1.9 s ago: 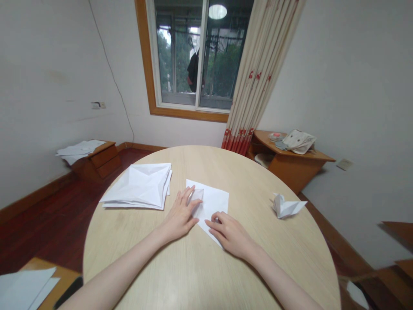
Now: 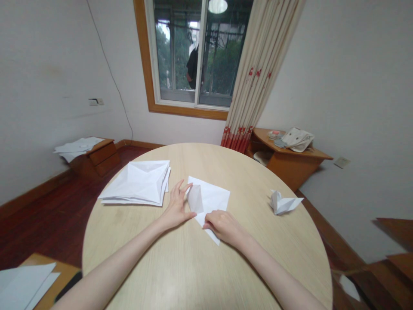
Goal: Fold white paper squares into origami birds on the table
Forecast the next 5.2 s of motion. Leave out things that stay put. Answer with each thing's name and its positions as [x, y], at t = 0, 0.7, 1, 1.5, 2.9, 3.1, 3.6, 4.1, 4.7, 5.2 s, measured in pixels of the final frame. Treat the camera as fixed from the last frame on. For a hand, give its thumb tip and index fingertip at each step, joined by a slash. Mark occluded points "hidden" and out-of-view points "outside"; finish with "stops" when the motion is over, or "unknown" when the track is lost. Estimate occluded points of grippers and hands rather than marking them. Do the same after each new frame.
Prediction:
left hand: [196, 213]/[192, 185] [196, 213]/[191, 185] [196, 213]/[192, 186] [195, 213]/[192, 185] [196, 210]/[197, 189] [194, 209]/[199, 191] [198, 218]/[210, 209] [201, 217]/[196, 220] [199, 215]/[198, 218] [207, 229]/[200, 211]
right hand: [202, 225]/[208, 225] [210, 232]/[214, 233] [213, 233]/[217, 235] [214, 242]/[220, 238] [214, 213]/[209, 209] [214, 214]/[207, 208] [213, 214]/[206, 206] [212, 214]/[207, 206] [214, 216]/[207, 208] [211, 234]/[209, 210]

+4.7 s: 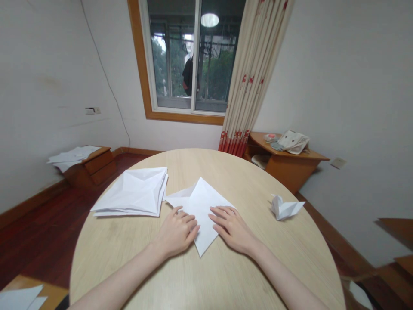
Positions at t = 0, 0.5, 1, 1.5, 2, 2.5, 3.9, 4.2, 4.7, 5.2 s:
left hand: [198, 225]/[197, 228] [207, 240]/[199, 220] [207, 243]/[198, 219] [202, 236]/[196, 224] [201, 233]/[196, 225] [202, 236]/[198, 229] [201, 242]/[207, 232] stops
right hand: [214, 225]/[206, 217] [212, 245]/[209, 218] [217, 245]/[210, 224] [225, 238]/[216, 224] [226, 225]/[224, 227] [225, 211]/[224, 201] [213, 216]/[219, 195] [213, 216]/[218, 195] [210, 223]/[217, 195] [210, 223]/[217, 196]

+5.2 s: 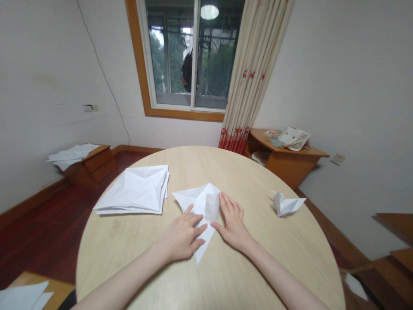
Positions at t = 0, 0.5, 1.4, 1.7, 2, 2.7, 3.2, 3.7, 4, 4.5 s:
right hand: [212, 220]/[219, 193] [213, 215]/[220, 192] [216, 217]/[221, 226] [215, 221]/[222, 229] [217, 226]/[223, 234] [217, 245]/[226, 245] [217, 255]/[226, 254] [218, 263]/[226, 260] [218, 268]/[226, 260] [210, 233]/[221, 240]

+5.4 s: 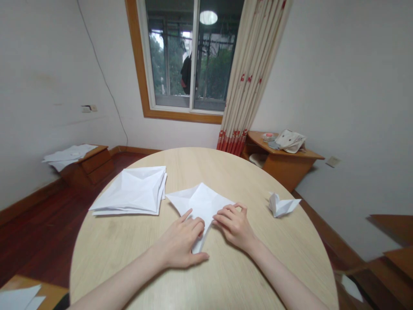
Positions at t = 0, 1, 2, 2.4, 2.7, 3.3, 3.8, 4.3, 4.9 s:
left hand: [209, 257]/[202, 241] [198, 226]/[201, 217] [198, 222]/[197, 199] [196, 220]/[199, 198] [194, 218]/[196, 196] [195, 219]/[196, 195] [195, 218]/[195, 195] stops
right hand: [215, 220]/[214, 221] [210, 219]/[213, 223] [210, 225]/[210, 223] [209, 226]/[207, 226] [209, 228]/[203, 225] [208, 233]/[202, 228] [208, 229]/[204, 228] [200, 225]/[205, 227] [201, 229]/[206, 229]

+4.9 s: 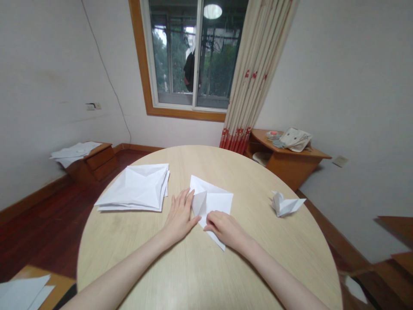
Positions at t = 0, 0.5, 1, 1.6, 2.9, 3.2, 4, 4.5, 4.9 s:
right hand: [203, 227]/[208, 227] [209, 233]/[214, 233] [213, 244]/[219, 238] [219, 253]/[223, 240] [217, 220]/[211, 210] [216, 221]/[209, 210] [216, 224]/[212, 213] [215, 231]/[213, 212] [219, 230]/[214, 215]

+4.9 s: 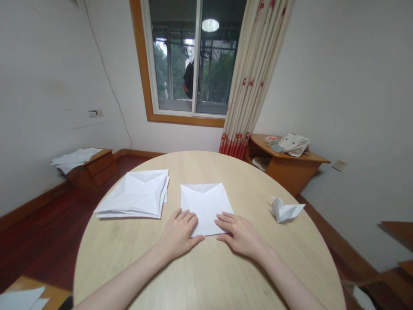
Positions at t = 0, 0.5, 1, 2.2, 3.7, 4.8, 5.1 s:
white paper square: [207, 209] [208, 206] [207, 205] [206, 213] [200, 213] [196, 212] [196, 212]
left hand: [203, 236]/[199, 225] [200, 227]/[197, 228] [198, 226]/[197, 227] [202, 236]/[205, 230] [206, 249]/[209, 229] [203, 242]/[205, 231] [201, 240]/[206, 231]
right hand: [219, 237]/[214, 222] [236, 227]/[224, 219] [231, 212]/[229, 202] [217, 220]/[230, 195] unknown

